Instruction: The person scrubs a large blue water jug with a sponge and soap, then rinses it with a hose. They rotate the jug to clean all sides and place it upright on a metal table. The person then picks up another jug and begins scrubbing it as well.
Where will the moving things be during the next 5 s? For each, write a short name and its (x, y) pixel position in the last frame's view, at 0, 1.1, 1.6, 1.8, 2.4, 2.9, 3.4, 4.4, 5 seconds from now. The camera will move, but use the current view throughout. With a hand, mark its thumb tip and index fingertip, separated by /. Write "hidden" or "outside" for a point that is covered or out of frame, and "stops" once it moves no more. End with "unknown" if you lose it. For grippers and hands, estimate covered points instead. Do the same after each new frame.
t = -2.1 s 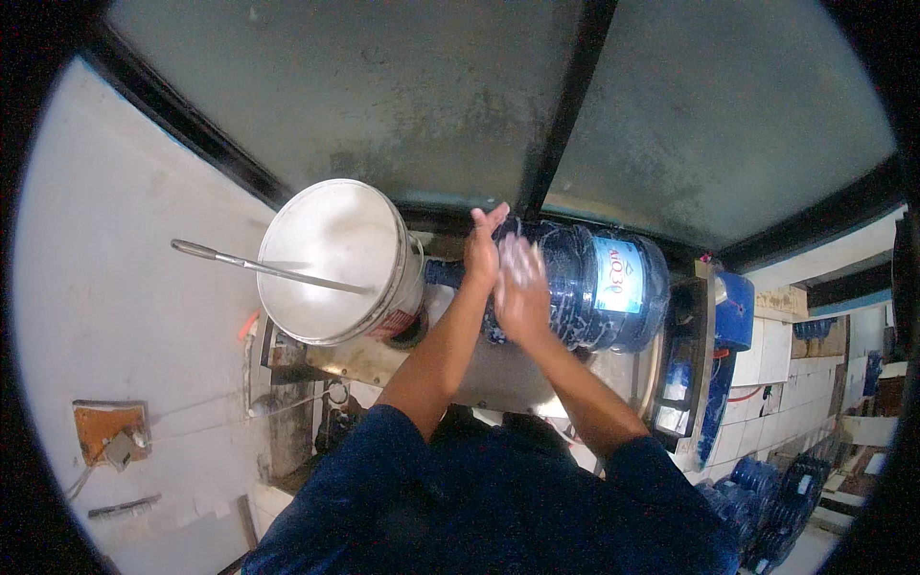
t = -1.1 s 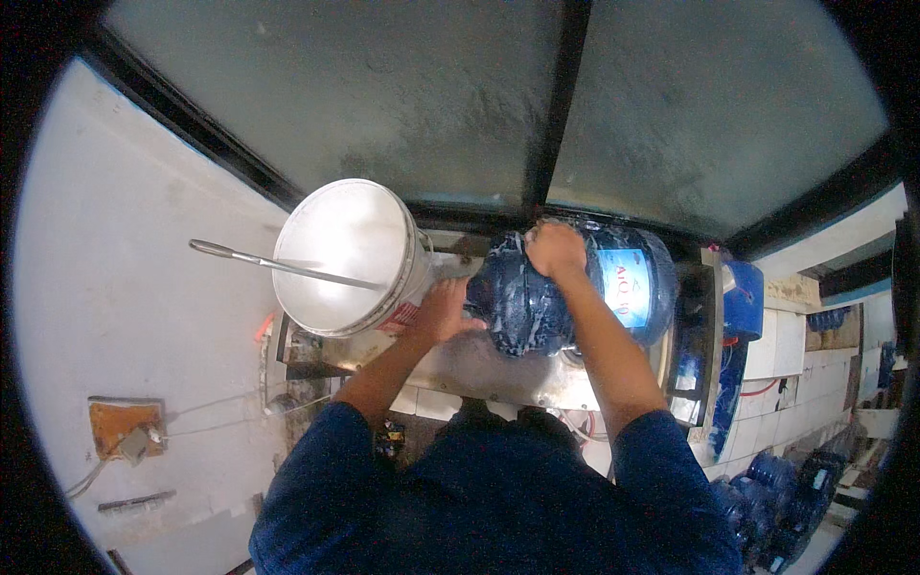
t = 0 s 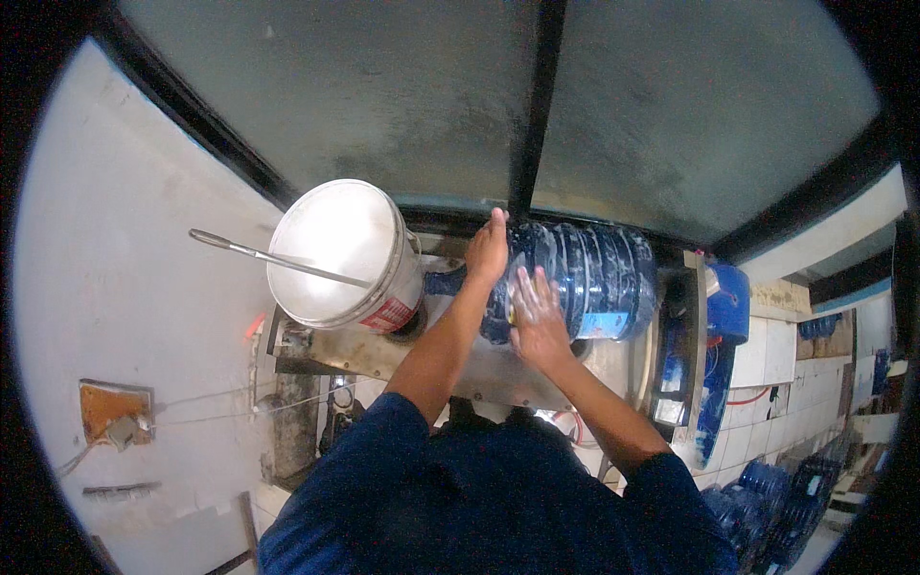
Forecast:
yellow sponge: (517, 310) (541, 241) (562, 228) (570, 290) (571, 280) (594, 233) (617, 222) (627, 231) (623, 311)
left hand: (495, 211)/(504, 221) (518, 228)/(509, 216) (519, 229)/(511, 217) (516, 229)/(508, 216) (515, 226)/(508, 214) (513, 225)/(507, 214) (517, 230)/(511, 223) (521, 296)/(508, 265) (509, 233)/(494, 213)
right hand: (518, 326)/(518, 283) (539, 250)/(544, 229) (565, 223)/(577, 216) (559, 286)/(573, 259) (568, 284)/(585, 250) (592, 240)/(602, 220) (616, 222)/(620, 216) (622, 227)/(644, 232) (613, 315)/(643, 289)

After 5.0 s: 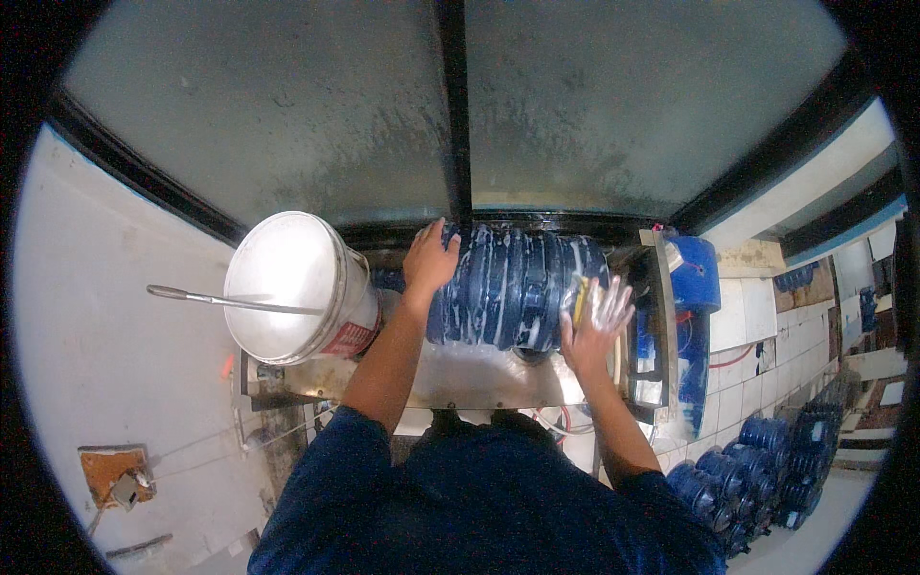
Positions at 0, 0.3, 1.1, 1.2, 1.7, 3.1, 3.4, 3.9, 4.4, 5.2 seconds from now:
yellow sponge: (582, 302) (593, 227) hidden hidden hidden hidden hidden hidden hidden (513, 240)
left hand: (455, 240)/(438, 221) (458, 237)/(440, 220) (459, 223)/(442, 217) (461, 225)/(444, 218) (457, 223)/(442, 223) (462, 231)/(452, 225) (451, 224)/(454, 228) (439, 236)/(449, 233) (465, 249)/(456, 230) (454, 241)/(444, 228)
right hand: (572, 307)/(599, 277) (584, 234)/(594, 224) (549, 262)/(565, 241) (551, 311)/(564, 286) (533, 220)/(551, 199) (499, 221)/(508, 222) (470, 303)/(472, 266) (461, 239)/(476, 242) (477, 226)/(499, 229) (503, 249)/(509, 233)

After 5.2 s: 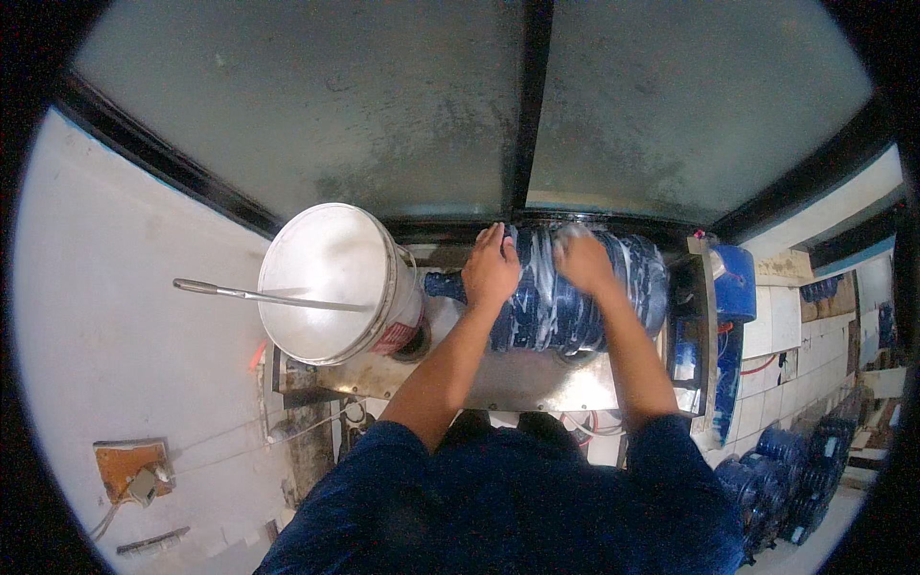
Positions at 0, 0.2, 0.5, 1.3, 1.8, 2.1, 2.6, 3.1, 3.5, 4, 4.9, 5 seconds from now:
yellow sponge: (566, 241) (595, 306) (598, 235) (617, 235) (617, 224) (618, 218) (618, 206) (649, 240) (651, 247) (643, 331) (636, 234) (630, 233)
left hand: (508, 240)/(496, 225) (513, 242)/(502, 225) (513, 252)/(505, 231) (508, 244)/(501, 226) (518, 247)/(492, 221) (518, 266)/(488, 237) (522, 284)/(494, 253) (529, 307)/(498, 272) (535, 349)/(514, 324) (523, 234)/(492, 214) stops
right hand: (556, 250)/(562, 234) (590, 318)/(601, 286) (591, 237)/(605, 241) (613, 230)/(620, 234) (654, 298)/(655, 300) (639, 225)/(655, 249) (608, 202)/(620, 204) (632, 240)/(659, 236) (632, 246)/(659, 242) (625, 323)/(659, 315) (627, 242)/(634, 221) (620, 240)/(626, 220)

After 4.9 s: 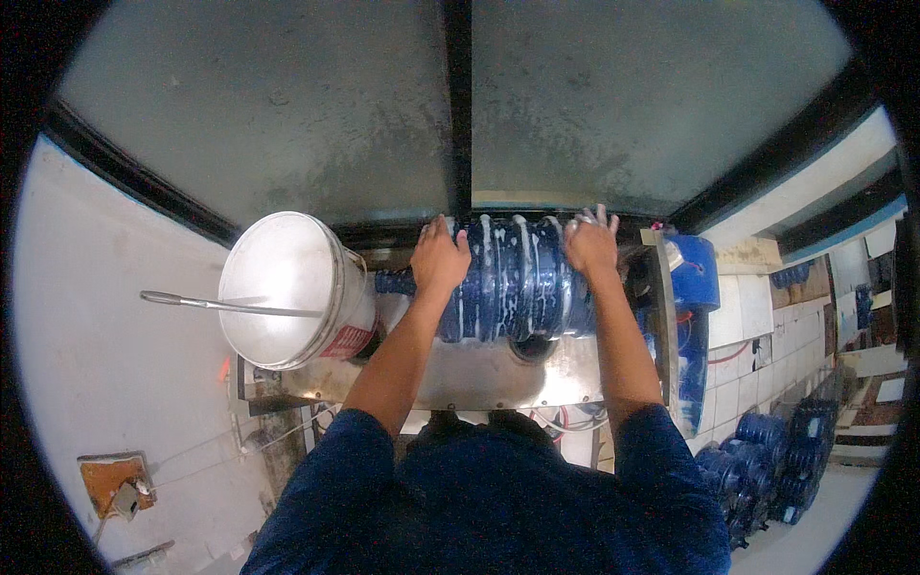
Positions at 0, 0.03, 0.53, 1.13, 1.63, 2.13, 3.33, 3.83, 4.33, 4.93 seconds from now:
large blue water jug: (512, 279) (510, 279) (515, 277) (517, 273) (513, 274) (513, 270) (515, 277) (517, 294) (515, 297) (521, 285)
yellow sponge: (581, 226) (575, 225) hidden hidden hidden hidden (478, 294) (468, 241) (468, 257) (474, 261)
left hand: (460, 233)/(438, 217) (459, 232)/(436, 217) (460, 233)/(438, 218) (463, 230)/(440, 217) (455, 217)/(443, 218) (438, 214)/(452, 214) (459, 235)/(445, 220) (468, 358)/(433, 303) (415, 364)/(406, 358) (461, 252)/(446, 236)
right hand: (572, 234)/(578, 213) (565, 233)/(570, 213) (538, 232)/(549, 219) (516, 228)/(523, 222) (490, 240)/(506, 212) (485, 305)/(487, 264) (473, 295)/(476, 264) (461, 247)/(479, 244) (459, 269)/(470, 262) (461, 276)/(464, 248)

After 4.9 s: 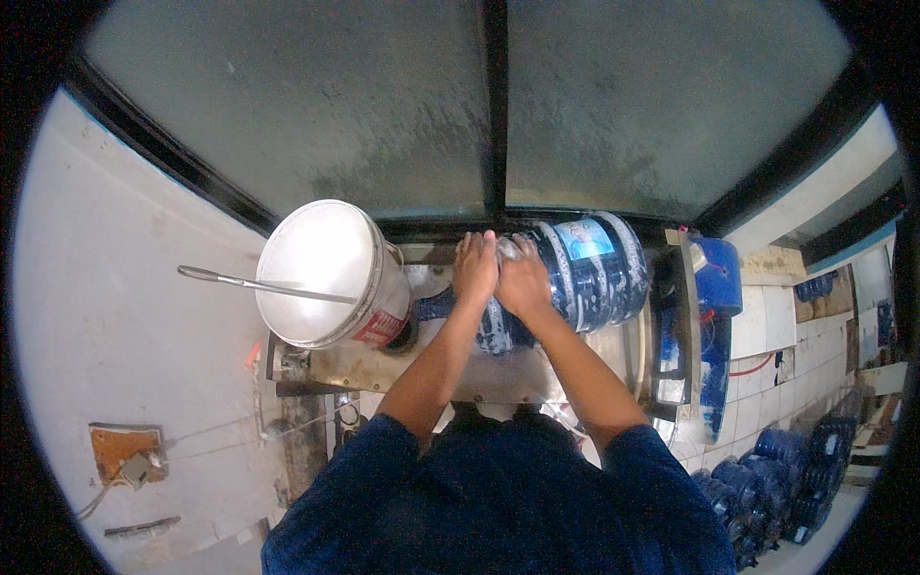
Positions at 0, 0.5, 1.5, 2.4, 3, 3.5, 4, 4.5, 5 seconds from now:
large blue water jug: (553, 283) (560, 286) (553, 278) (551, 277) (540, 283) (541, 274) stops
yellow sponge: (510, 256) (539, 228) hidden hidden (617, 229) (612, 331) hidden hidden hidden
left hand: (497, 248)/(484, 233) (503, 246)/(484, 233) (493, 241)/(481, 228) (492, 250)/(480, 233) (513, 316)/(490, 285) (489, 230)/(468, 208) (488, 228)/(468, 211) (492, 228)/(472, 212) (486, 225)/(481, 213)
right hand: (497, 270)/(501, 244) (532, 236)/(540, 222) (593, 286)/(600, 258) (647, 265)/(644, 269) (605, 225)/(634, 235) (590, 316)/(630, 300) (576, 251)/(587, 226) (513, 220)/(536, 218) (497, 203)/(516, 210)

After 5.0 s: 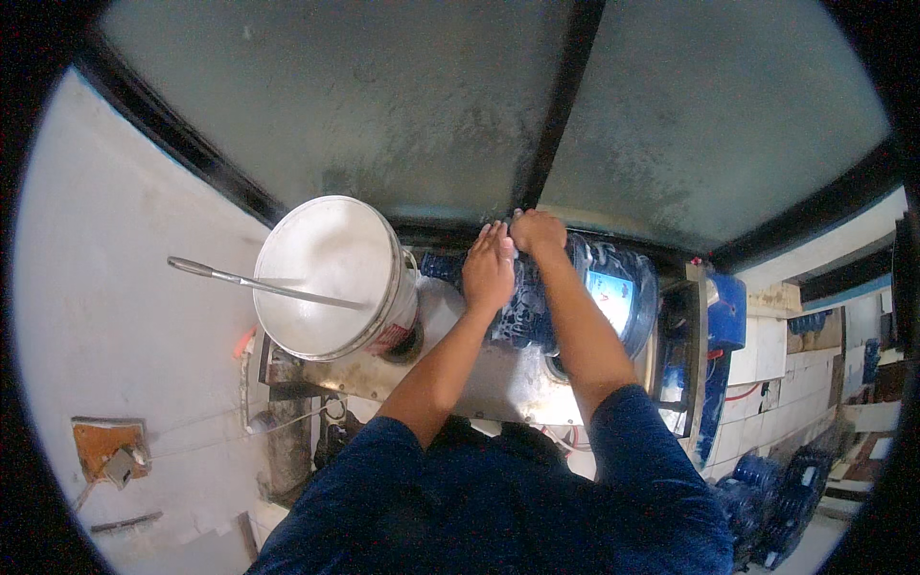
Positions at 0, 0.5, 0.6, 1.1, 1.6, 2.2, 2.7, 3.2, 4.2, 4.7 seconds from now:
yellow sponge: hidden hidden hidden hidden (641, 276) (632, 279) (656, 321) (633, 338) (627, 250) (641, 330)
left hand: (504, 240)/(497, 225) (514, 252)/(493, 227) (507, 255)/(487, 229) (497, 259)/(482, 233) (498, 252)/(482, 227) (499, 258)/(484, 231) (500, 256)/(485, 229) (500, 258)/(485, 232) (495, 269)/(480, 241) (480, 292)/(462, 267)
right hand: (513, 215)/(530, 222) (598, 297)/(616, 268) (615, 265)/(628, 252) (620, 308)/(609, 300) (639, 261)/(630, 260) (635, 267)/(637, 276) (664, 301)/(652, 303) (634, 324)/(637, 316) (633, 251)/(625, 239) (635, 319)/(637, 315)

